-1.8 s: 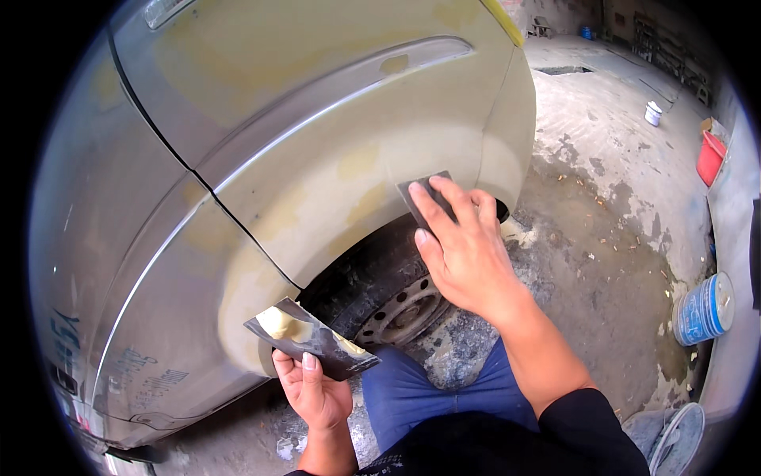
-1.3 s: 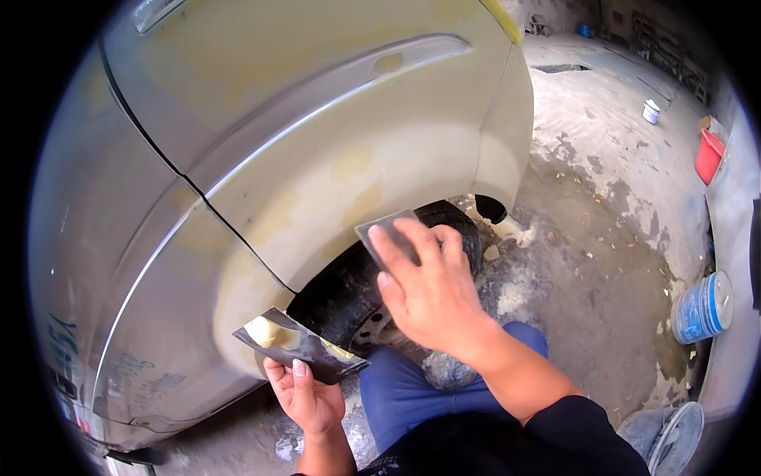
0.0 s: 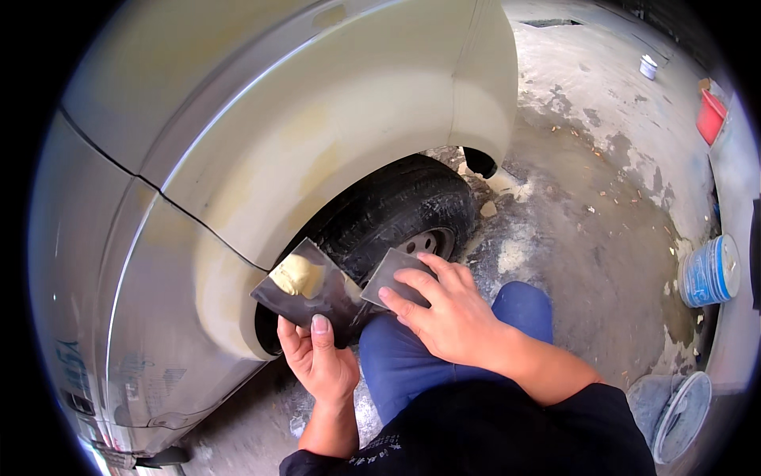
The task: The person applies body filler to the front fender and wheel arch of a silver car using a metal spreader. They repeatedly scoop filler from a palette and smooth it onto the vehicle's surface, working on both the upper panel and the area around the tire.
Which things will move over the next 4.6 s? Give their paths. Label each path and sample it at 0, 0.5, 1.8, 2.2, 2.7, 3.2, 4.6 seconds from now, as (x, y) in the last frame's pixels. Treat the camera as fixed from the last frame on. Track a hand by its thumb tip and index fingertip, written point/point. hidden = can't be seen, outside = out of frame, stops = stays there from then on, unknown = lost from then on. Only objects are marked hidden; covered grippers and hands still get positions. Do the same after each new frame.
small metal spreader: (397, 282) (428, 181) (393, 180) (401, 175) (419, 161) (363, 210) (408, 162)
left hand: (316, 322)/(286, 291) (325, 310)/(313, 291) (320, 311)/(314, 295) (320, 309)/(314, 293) (320, 311)/(315, 294) (319, 310)/(314, 293) (317, 314)/(311, 298)
right hand: (408, 316)/(390, 289) (423, 215)/(423, 177) (392, 220)/(376, 182) (397, 216)/(384, 177) (420, 184)/(422, 148) (358, 248)/(355, 203) (411, 182)/(412, 150)

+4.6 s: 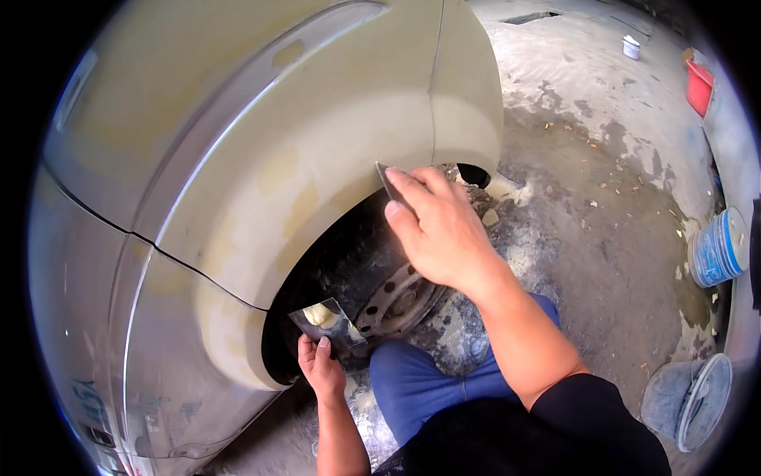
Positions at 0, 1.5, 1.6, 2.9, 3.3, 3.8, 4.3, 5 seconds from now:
small metal spreader: (394, 188) (420, 271) (424, 253) (407, 203) (413, 306) (409, 297) (429, 180) (414, 173)
metal palette with yellow filler: (327, 327) (314, 313) (309, 315) (297, 333) (326, 312) (328, 307) (348, 328) (352, 332)
left hand: (325, 342)/(318, 327) (328, 336)/(300, 313) (320, 342)/(291, 320) (299, 357)/(276, 330) (322, 333)/(302, 307) (336, 335)/(312, 309) (349, 344)/(335, 325) (354, 349)/(340, 327)
right hand: (398, 208)/(397, 174) (429, 315)/(412, 292) (434, 290)/(421, 262) (412, 230)/(411, 192) (430, 332)/(411, 311) (423, 329)/(403, 311) (434, 216)/(425, 179) (412, 212)/(402, 174)

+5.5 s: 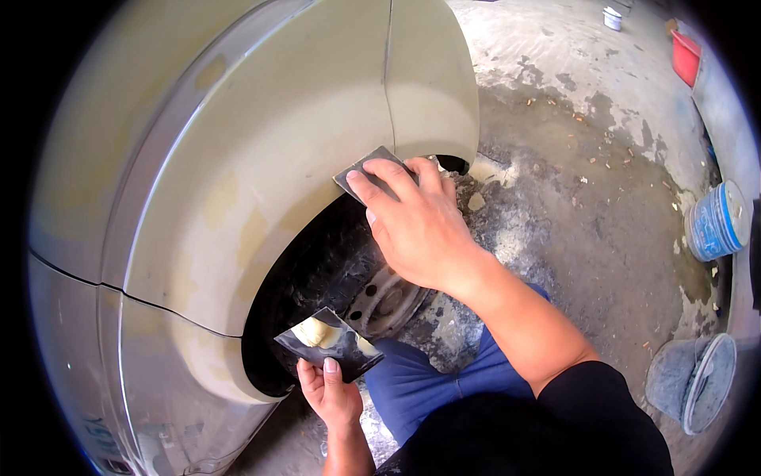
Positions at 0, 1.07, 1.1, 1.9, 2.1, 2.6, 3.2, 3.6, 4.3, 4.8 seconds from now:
small metal spreader: (373, 178) (373, 175) (364, 182) (346, 240) (358, 333) (418, 276) (457, 265) (446, 225) (439, 220) (392, 221)
metal palette with yellow filler: (328, 345) (307, 355) (307, 357) (306, 350) (311, 338) (323, 312) (343, 284) (344, 253) (357, 424) (363, 446)
left hand: (330, 360)/(315, 338) (310, 371)/(286, 348) (310, 374)/(285, 350) (307, 367)/(286, 344) (311, 357)/(291, 332) (331, 339)/(304, 313) (347, 317)/(324, 276) (333, 321)/(329, 243) (343, 437)/(347, 411) (347, 447)/(355, 437)
right hand: (378, 221)/(359, 181) (371, 207)/(378, 167) (362, 209)/(372, 168) (353, 276)/(342, 232) (405, 361)/(367, 334) (434, 310)/(417, 282) (469, 313)/(446, 282) (460, 327)/(410, 248) (432, 266)/(431, 216) (389, 266)/(388, 222)

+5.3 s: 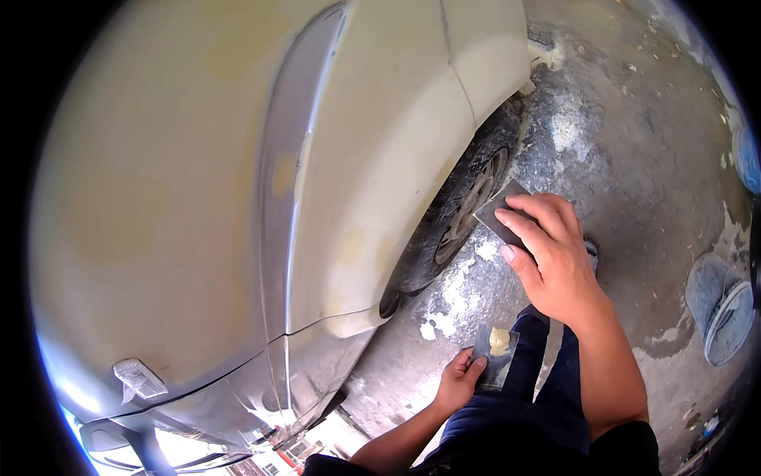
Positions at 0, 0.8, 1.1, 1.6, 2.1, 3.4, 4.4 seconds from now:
small metal spreader: (505, 213) (473, 232) (486, 210) (484, 163) (501, 140) (472, 147) (465, 159)
right hand: (512, 250)/(505, 215) (482, 271)/(467, 237) (491, 252)/(480, 213) (492, 201)/(483, 157) (514, 161)/(497, 142) (469, 163)/(471, 143) (469, 176)/(462, 151)

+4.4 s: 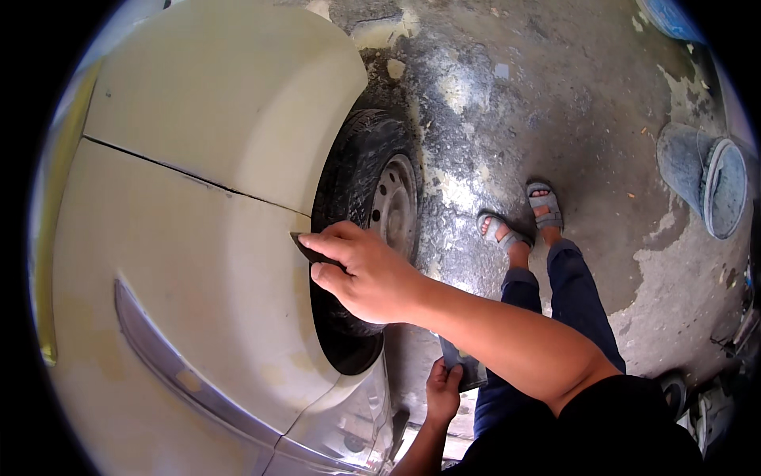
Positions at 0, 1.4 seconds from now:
metal palette with yellow filler: (464, 363) (320, 416)
left hand: (459, 365)/(458, 354) (318, 427)/(282, 407)

